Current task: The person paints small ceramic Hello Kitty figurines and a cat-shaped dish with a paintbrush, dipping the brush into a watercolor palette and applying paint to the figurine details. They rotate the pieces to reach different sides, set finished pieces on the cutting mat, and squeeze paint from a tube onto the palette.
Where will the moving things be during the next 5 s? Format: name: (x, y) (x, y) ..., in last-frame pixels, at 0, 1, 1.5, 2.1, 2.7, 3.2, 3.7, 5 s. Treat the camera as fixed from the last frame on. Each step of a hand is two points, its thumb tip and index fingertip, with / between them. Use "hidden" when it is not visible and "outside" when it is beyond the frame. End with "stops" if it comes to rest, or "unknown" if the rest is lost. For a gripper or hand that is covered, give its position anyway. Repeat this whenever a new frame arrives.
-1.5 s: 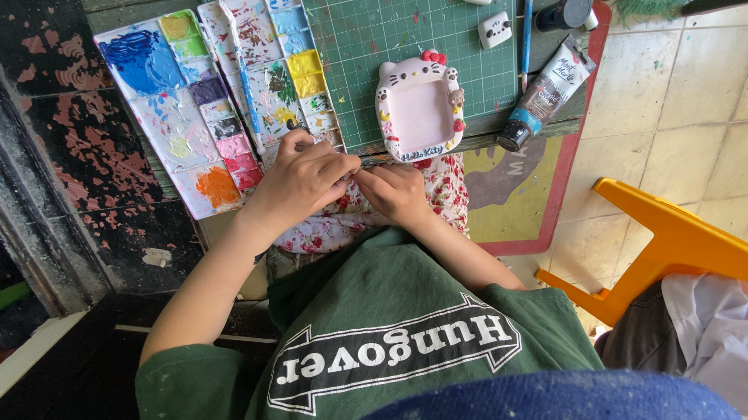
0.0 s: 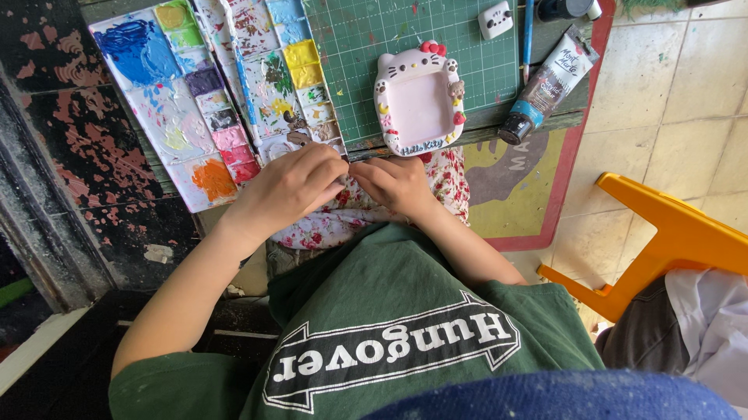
tiny dark craft piece: (348, 170) (344, 172) (332, 172) (320, 174) (320, 175) (319, 177) (319, 178) (326, 176)
left hand: (342, 188)/(338, 170) (340, 180)/(331, 174) (323, 192)/(318, 174) (318, 189)/(315, 183) (316, 189)/(315, 183) (314, 186)/(313, 183) (308, 191)/(312, 189) (326, 184)/(320, 178)
right hand: (350, 172)/(348, 161) (349, 174)/(342, 162) (349, 179)/(342, 168) (349, 183)/(341, 175) (334, 175)/(333, 166) (344, 187)/(332, 181) (345, 179)/(337, 171) (337, 178)/(338, 170)

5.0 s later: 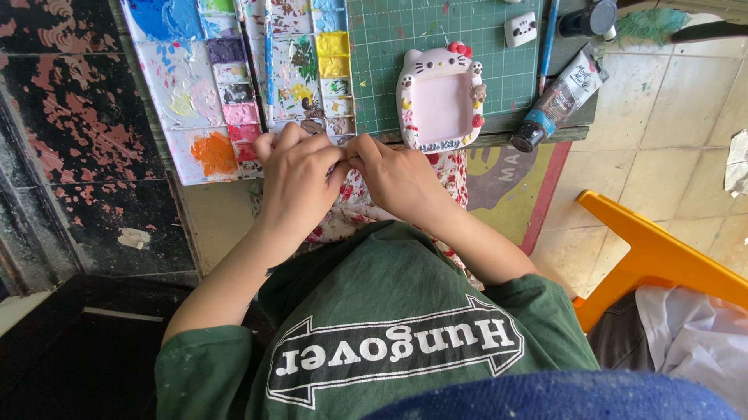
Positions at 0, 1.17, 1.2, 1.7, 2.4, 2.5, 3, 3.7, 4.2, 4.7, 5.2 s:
tiny dark craft piece: (346, 159) (357, 157) (357, 157) (352, 155) (344, 159) (344, 160) (348, 157) (346, 149) (334, 162) (330, 161) (340, 160)
left hand: (345, 167)/(340, 160) (351, 162)/(346, 154) (352, 162)/(346, 154) (348, 158)/(340, 151) (343, 168)/(336, 145) (346, 175)/(340, 150) (347, 170)/(347, 144) (336, 159)/(330, 153) (327, 168)/(321, 163) (334, 174)/(322, 156) (348, 172)/(332, 162)
right hand: (358, 161)/(360, 153) (359, 172)/(369, 154) (359, 172)/(370, 154) (360, 171)/(362, 160) (354, 155)/(359, 148) (355, 157)/(358, 151) (359, 169)/(360, 162) (367, 158)/(361, 145) (360, 171)/(357, 169) (358, 164)/(340, 143) (353, 153)/(353, 147)

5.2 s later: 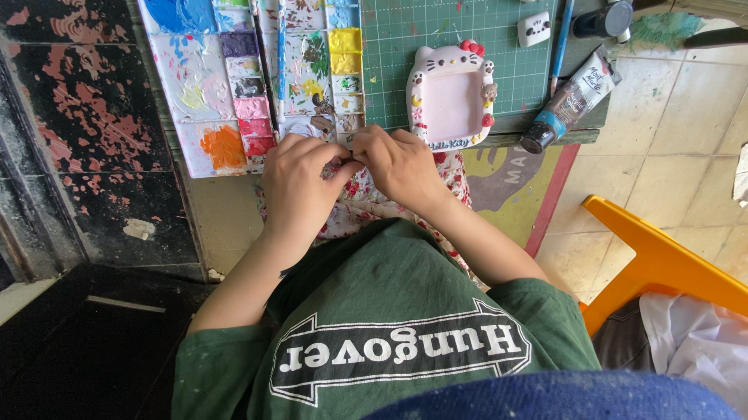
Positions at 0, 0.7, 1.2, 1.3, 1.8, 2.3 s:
left hand: (357, 168)/(342, 158) (348, 161)/(340, 154) (341, 166)/(331, 158) (341, 167)/(331, 158) (342, 173)/(328, 159) (355, 171)/(340, 154)
right hand: (363, 150)/(363, 143) (369, 167)/(355, 151) (365, 164)/(350, 148) (362, 163)/(347, 143) (363, 158)/(347, 139) (358, 155)/(352, 140)

